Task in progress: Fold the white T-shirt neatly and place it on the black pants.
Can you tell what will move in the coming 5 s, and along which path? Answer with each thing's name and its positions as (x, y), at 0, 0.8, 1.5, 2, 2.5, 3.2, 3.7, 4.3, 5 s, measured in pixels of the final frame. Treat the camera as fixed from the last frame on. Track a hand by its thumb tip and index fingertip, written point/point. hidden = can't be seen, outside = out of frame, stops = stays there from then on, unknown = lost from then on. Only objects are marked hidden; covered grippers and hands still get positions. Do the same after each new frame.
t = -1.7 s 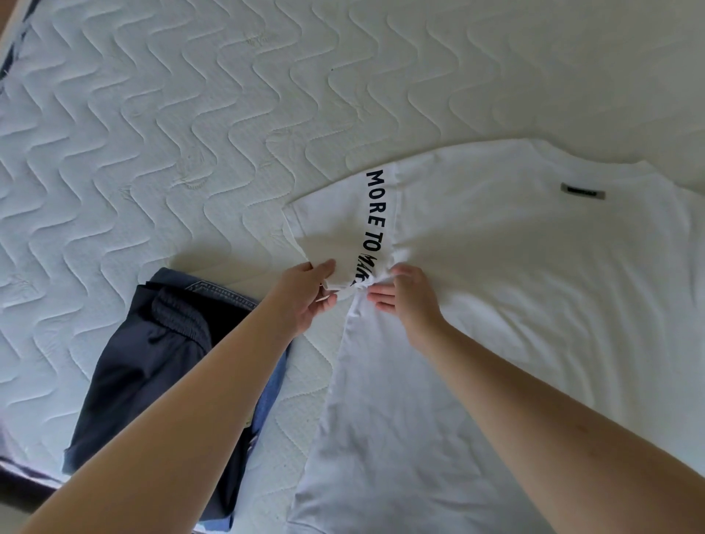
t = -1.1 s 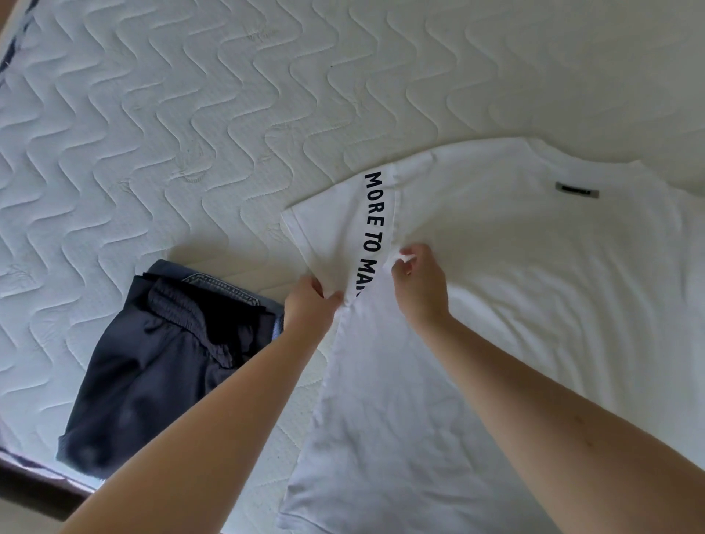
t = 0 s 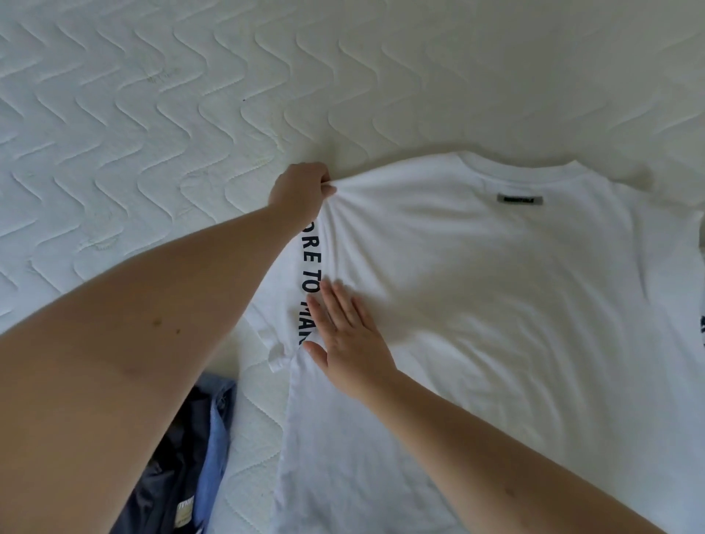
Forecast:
white T-shirt with black lettering: (485, 363) (488, 368) (512, 414) (559, 414) (537, 388) (547, 388) (542, 383) (557, 400) (554, 419)
left hand: (328, 185)/(320, 189) (297, 229)/(265, 232) (372, 236)/(378, 237) (506, 248)/(500, 255) (407, 200)/(422, 183) (427, 183)/(421, 178) (419, 182)/(419, 184) (421, 270)/(411, 271) (373, 508)/(354, 504)
right hand: (308, 337)/(316, 293) (319, 358)/(313, 317) (282, 369)/(360, 297) (451, 326)/(440, 315) (521, 326)/(511, 317) (500, 348)/(513, 339) (554, 303)/(554, 298) (497, 358)/(494, 364) (427, 414)/(406, 407)

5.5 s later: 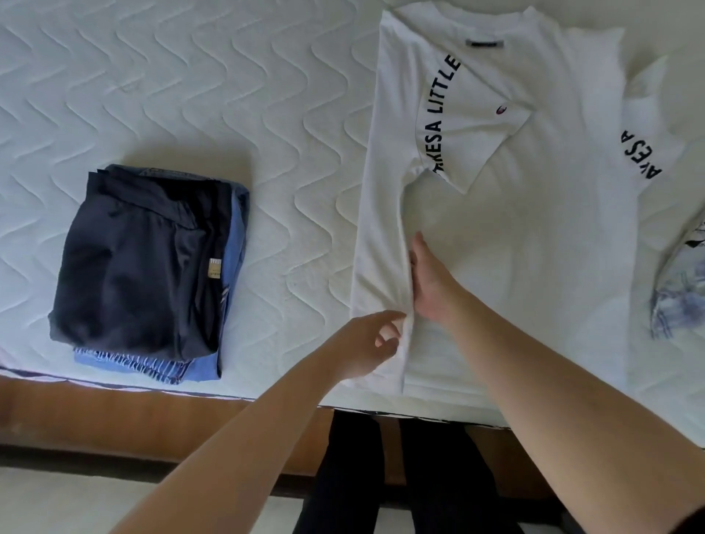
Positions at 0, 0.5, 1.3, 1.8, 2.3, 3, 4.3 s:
white T-shirt with black lettering: (496, 198) (501, 203) (499, 206) (496, 205) (500, 201) (507, 184) (506, 186)
left hand: (394, 340)/(405, 314) (345, 350)/(349, 325) (340, 391)/(352, 341) (356, 388)/(352, 362) (406, 256)/(403, 240) (433, 184)/(439, 179) (439, 169)/(424, 146)
right hand: (413, 231)/(384, 249) (382, 328)/(386, 324) (407, 358)/(414, 383) (419, 308)/(423, 318) (459, 210)/(455, 216) (469, 152)/(470, 152) (511, 103)/(518, 112)

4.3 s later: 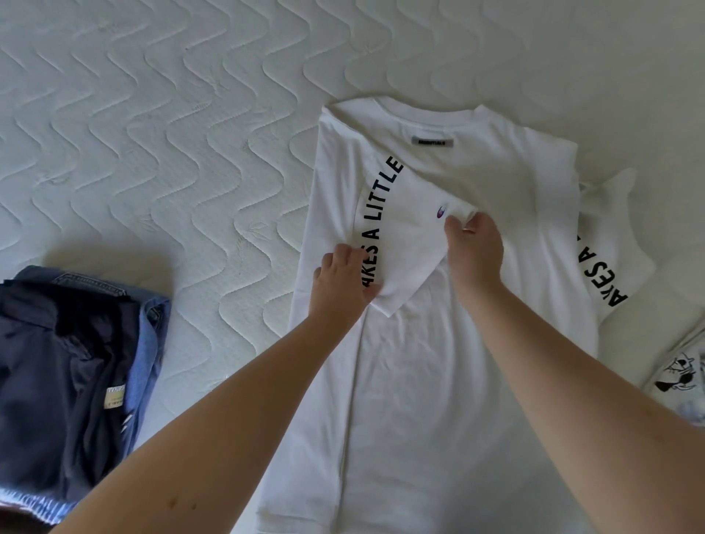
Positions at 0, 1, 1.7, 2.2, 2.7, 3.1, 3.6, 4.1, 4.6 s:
white T-shirt with black lettering: (446, 308) (444, 310) (442, 309) (441, 310) (440, 302) (436, 318) (428, 344) (441, 333) (441, 333)
left hand: (376, 280)/(361, 253) (329, 276)/(318, 273) (310, 284)/(299, 286) (303, 283)/(297, 287) (297, 349)/(288, 356) (285, 447)/(287, 442) (279, 512)/(276, 498) (315, 472)/(304, 462) (447, 357)/(455, 323)
right hand: (452, 219)/(458, 230) (374, 301)/(397, 265) (409, 304)/(409, 296) (398, 288)/(409, 291) (352, 350)/(362, 351) (329, 438)/(331, 446) (319, 528)/(324, 529) (392, 463)/(403, 477) (523, 363)/(527, 352)

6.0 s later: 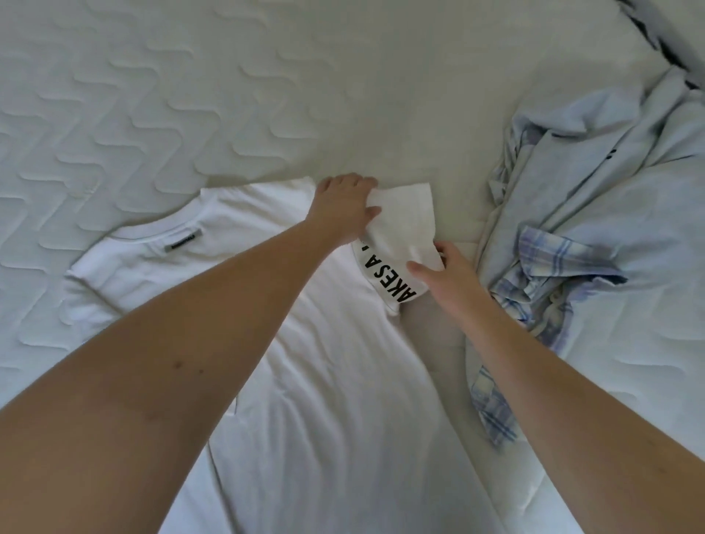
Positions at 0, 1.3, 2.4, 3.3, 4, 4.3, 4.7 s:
white T-shirt with black lettering: (286, 369) (298, 381) (293, 383) (277, 403) (289, 373) stops
left hand: (377, 204)/(372, 179) (445, 198)/(447, 179) (402, 324)/(396, 306) (319, 276)/(316, 247) (245, 195)/(236, 163) (242, 186)/(236, 183) (234, 174)/(234, 174)
right hand: (409, 263)/(423, 247) (441, 290)/(442, 296) (434, 317)/(443, 324) (416, 278)/(433, 253) (365, 197)/(373, 173) (343, 192)/(352, 184) (350, 182)/(362, 178)

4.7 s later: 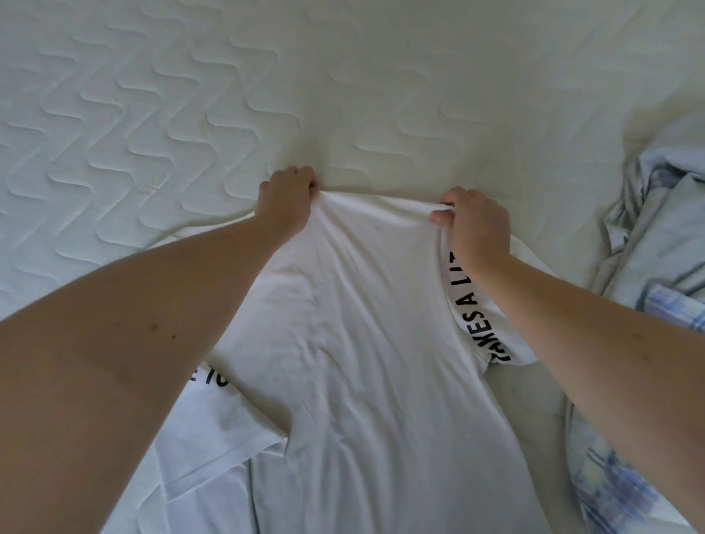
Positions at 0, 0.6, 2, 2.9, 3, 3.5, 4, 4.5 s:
white T-shirt with black lettering: (347, 413) (342, 401) (308, 459) (305, 453) (305, 447) (308, 442) stops
left hand: (309, 185)/(308, 185) (401, 266)/(408, 226) (291, 329)/(297, 319) (288, 289)/(277, 258) (309, 266)/(293, 239) (350, 214)/(331, 202) (348, 242)/(339, 225) (339, 210)/(331, 191)
right hand: (438, 207)/(450, 203) (499, 266)/(528, 266) (380, 457)/(381, 383) (362, 443)/(356, 384) (356, 441)/(353, 382) (364, 453)/(370, 382) (389, 459)/(393, 395) (394, 438)/(380, 382)

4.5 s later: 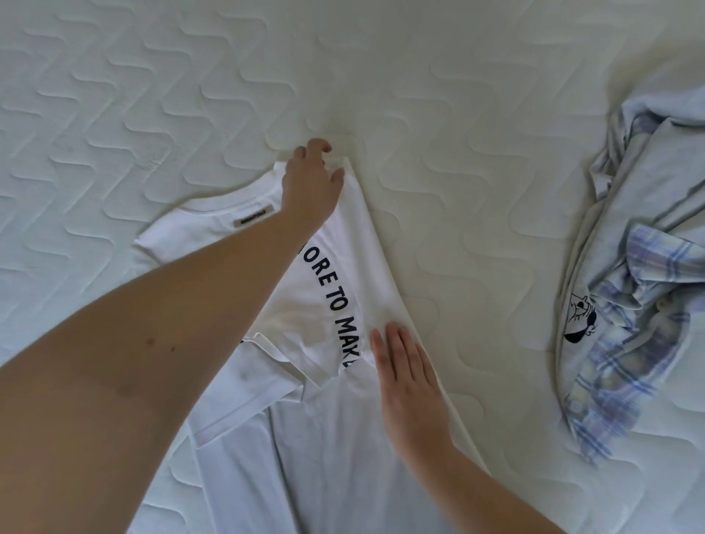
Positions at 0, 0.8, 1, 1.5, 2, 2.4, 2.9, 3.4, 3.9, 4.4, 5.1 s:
white T-shirt with black lettering: (322, 385) (335, 403) (333, 406) (336, 434) (335, 431) (330, 429) (329, 432) (328, 434) (327, 430) (329, 438) (299, 402)
left hand: (338, 173)/(329, 156) (397, 397)/(417, 392) (375, 381)/(401, 378) (421, 423)/(417, 435) outside/(437, 503) outside (392, 475)/(386, 477) (404, 493)/(394, 502) outside (399, 502)/(388, 530) (309, 358)/(326, 332)
right hand: (400, 379)/(385, 331) outside/(512, 480) outside/(554, 532) outside outside outside outside outside outside outside (391, 451)/(394, 414)

